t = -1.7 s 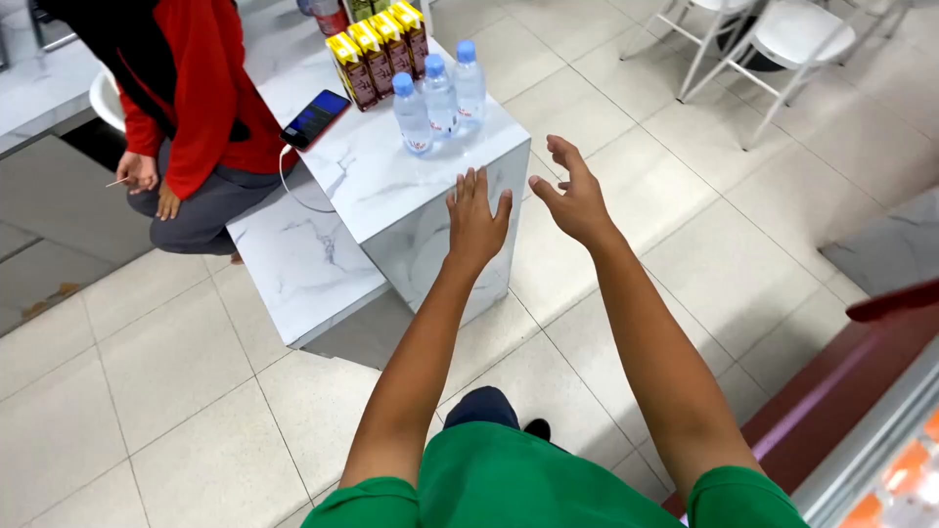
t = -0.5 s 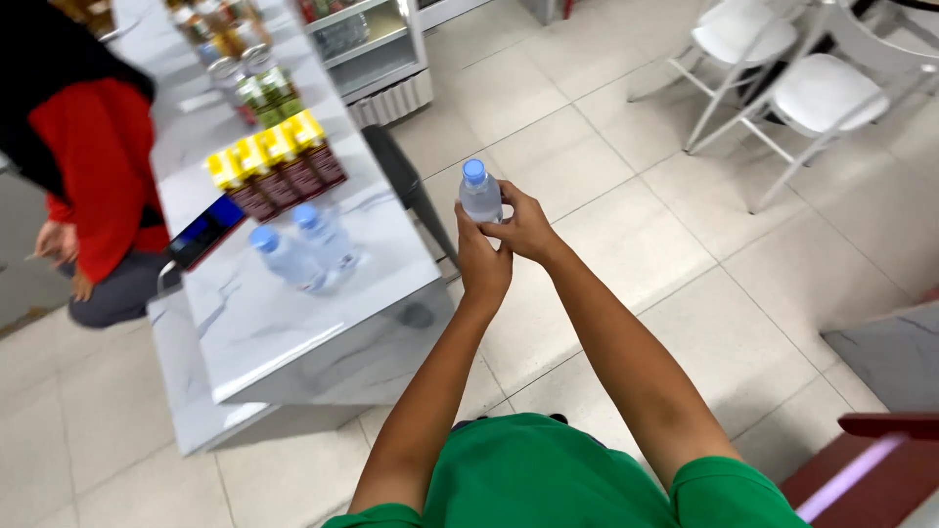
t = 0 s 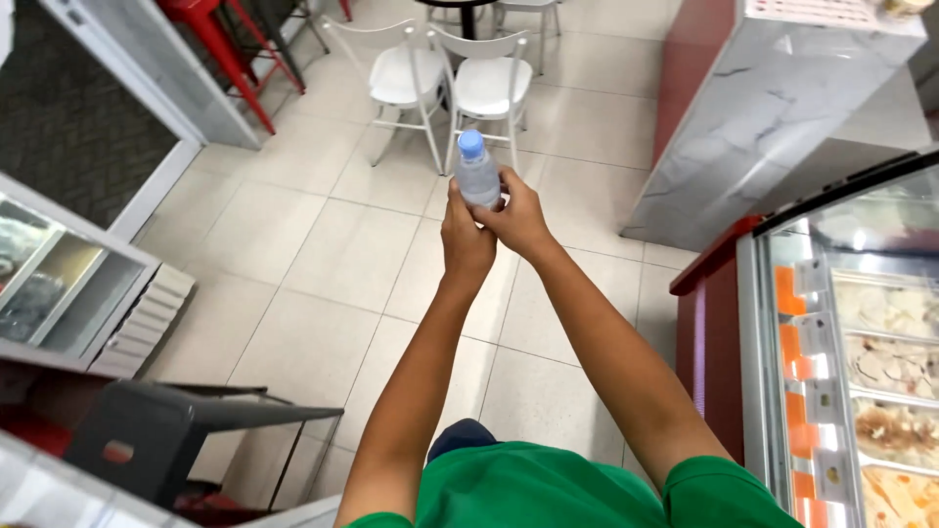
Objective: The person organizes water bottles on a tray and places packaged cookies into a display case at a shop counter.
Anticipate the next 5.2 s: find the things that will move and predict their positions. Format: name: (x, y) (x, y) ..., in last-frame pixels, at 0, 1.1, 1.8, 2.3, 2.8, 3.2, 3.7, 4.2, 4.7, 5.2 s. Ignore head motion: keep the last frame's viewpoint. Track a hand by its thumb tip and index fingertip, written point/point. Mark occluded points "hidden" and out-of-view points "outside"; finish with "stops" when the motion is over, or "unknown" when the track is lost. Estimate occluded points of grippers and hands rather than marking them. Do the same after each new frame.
frosted water bottle with blue cap: (475, 172) outside outside outside outside outside outside outside outside outside
left hand: (497, 205)/(461, 169) outside outside outside outside outside outside outside outside outside
right hand: (466, 207)/(482, 172) outside outside outside outside outside outside outside outside outside

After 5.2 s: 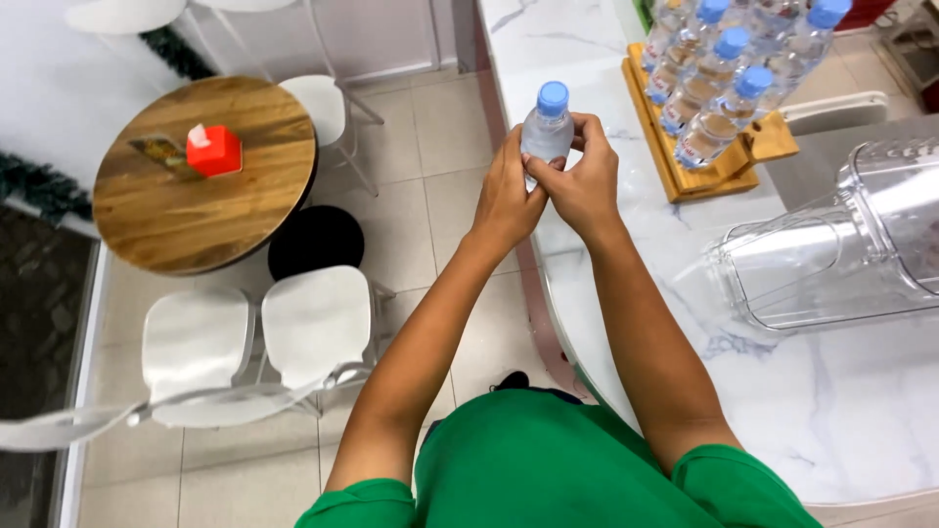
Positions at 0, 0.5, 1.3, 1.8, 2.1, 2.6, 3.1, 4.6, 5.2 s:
frosted water bottle with blue cap: (546, 131) (632, 105) (730, 68) (782, 60) (795, 58) (797, 61) (801, 67) (813, 78) (814, 70)
left hand: (558, 162)/(525, 122) (634, 150)/(627, 88) (641, 150)/(655, 136) (644, 172)/(664, 155) (645, 178)/(664, 160) (645, 174)/(663, 157) (645, 172)/(663, 155) (646, 166)/(667, 148) (647, 163)/(668, 144)
right hand: (528, 154)/(558, 121) (603, 120)/(653, 99) (698, 78)/(755, 82) (748, 68)/(821, 70) (760, 64)/(828, 66) (765, 66)/(828, 71) (767, 75)/(826, 76) (768, 91)/(824, 89) (766, 94)/(841, 88)

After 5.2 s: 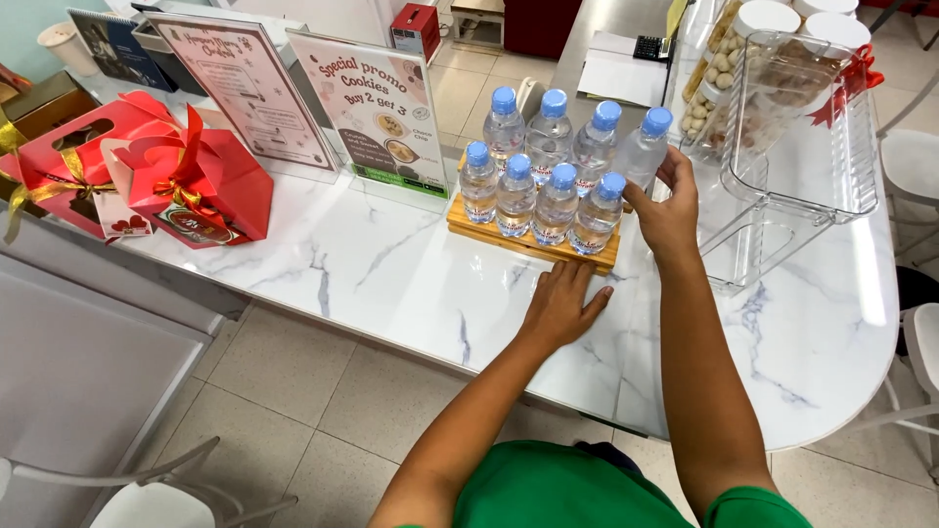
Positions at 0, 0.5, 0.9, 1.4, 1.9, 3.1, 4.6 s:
left hand: (609, 291)/(593, 262) (601, 292)/(588, 268) (541, 258)/(507, 238) (491, 225)/(456, 202) (493, 223)/(461, 198) (483, 221)/(451, 200) (478, 219)/(446, 199)
right hand: (620, 184)/(656, 145) (627, 202)/(667, 167) (604, 250)/(649, 218) (576, 250)/(623, 241) (569, 241)/(621, 217) (556, 236)/(606, 214) (545, 235)/(599, 209)

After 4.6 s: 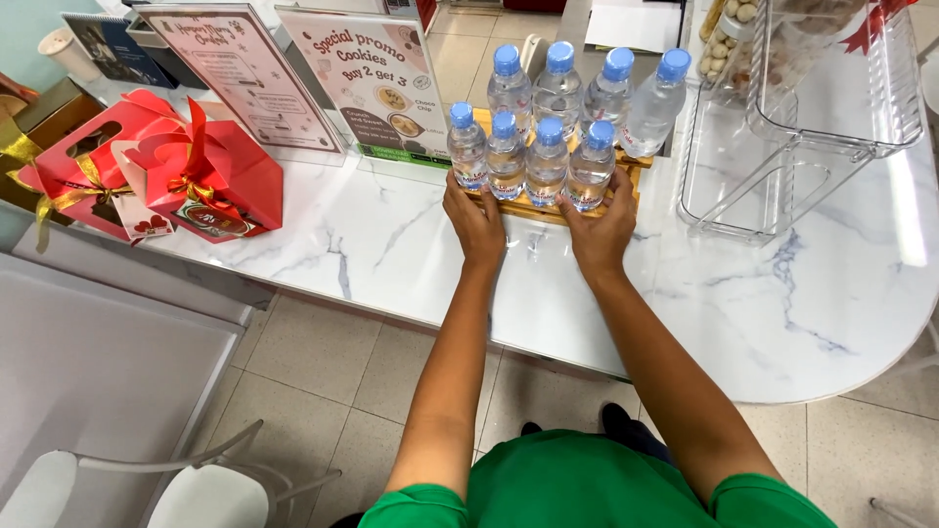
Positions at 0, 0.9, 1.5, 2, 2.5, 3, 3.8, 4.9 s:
left hand: (486, 187)/(453, 169) (578, 221)/(551, 192) outside outside outside outside outside outside
right hand: (556, 198)/(610, 165) (648, 204)/(685, 176) outside outside outside outside outside outside

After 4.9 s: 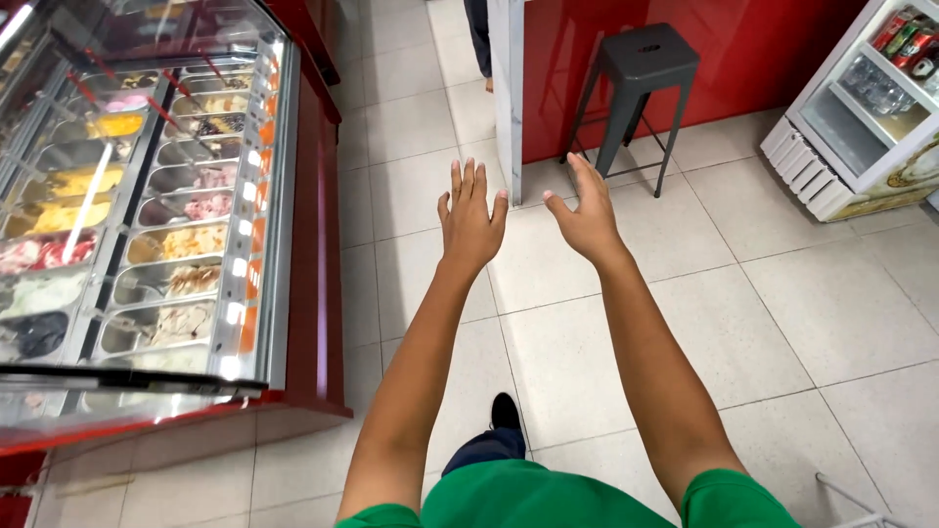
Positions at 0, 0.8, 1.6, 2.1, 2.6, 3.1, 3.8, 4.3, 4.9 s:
clear water bottle with blue cap: hidden outside outside outside outside (734, 1) (680, 322) outside outside
left hand: (503, 193)/(480, 167) outside outside outside outside (756, 51)/(786, 34) (742, 412)/(804, 459) outside outside
right hand: (546, 194)/(570, 155) outside outside outside outside (747, 50)/(774, 66) (693, 377)/(665, 417) outside outside

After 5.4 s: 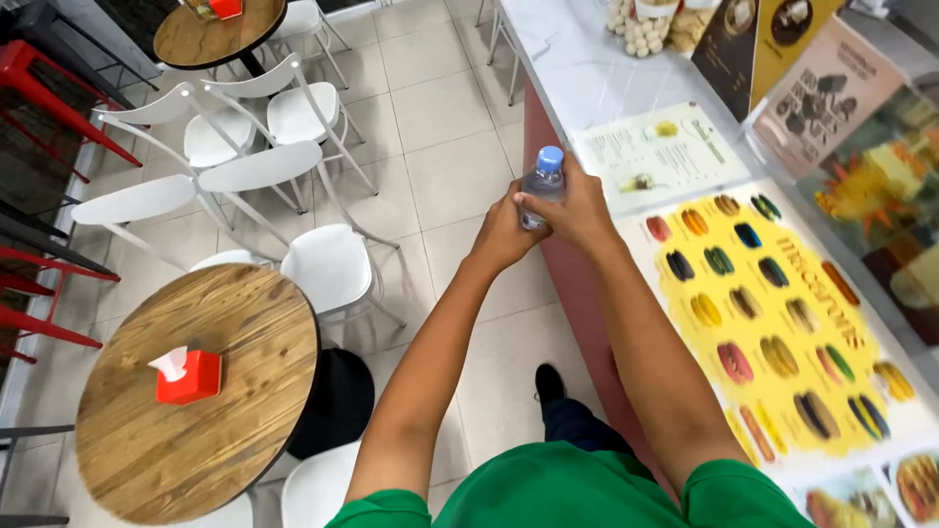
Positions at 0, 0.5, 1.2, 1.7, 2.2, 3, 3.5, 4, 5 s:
clear water bottle with blue cap: (540, 188) (485, 36) outside outside outside outside outside outside outside
left hand: (553, 230)/(533, 185) (502, 66)/(478, 40) outside outside outside outside outside outside outside
right hand: (516, 198)/(549, 169) (465, 42)/(482, 17) outside outside outside outside outside outside outside

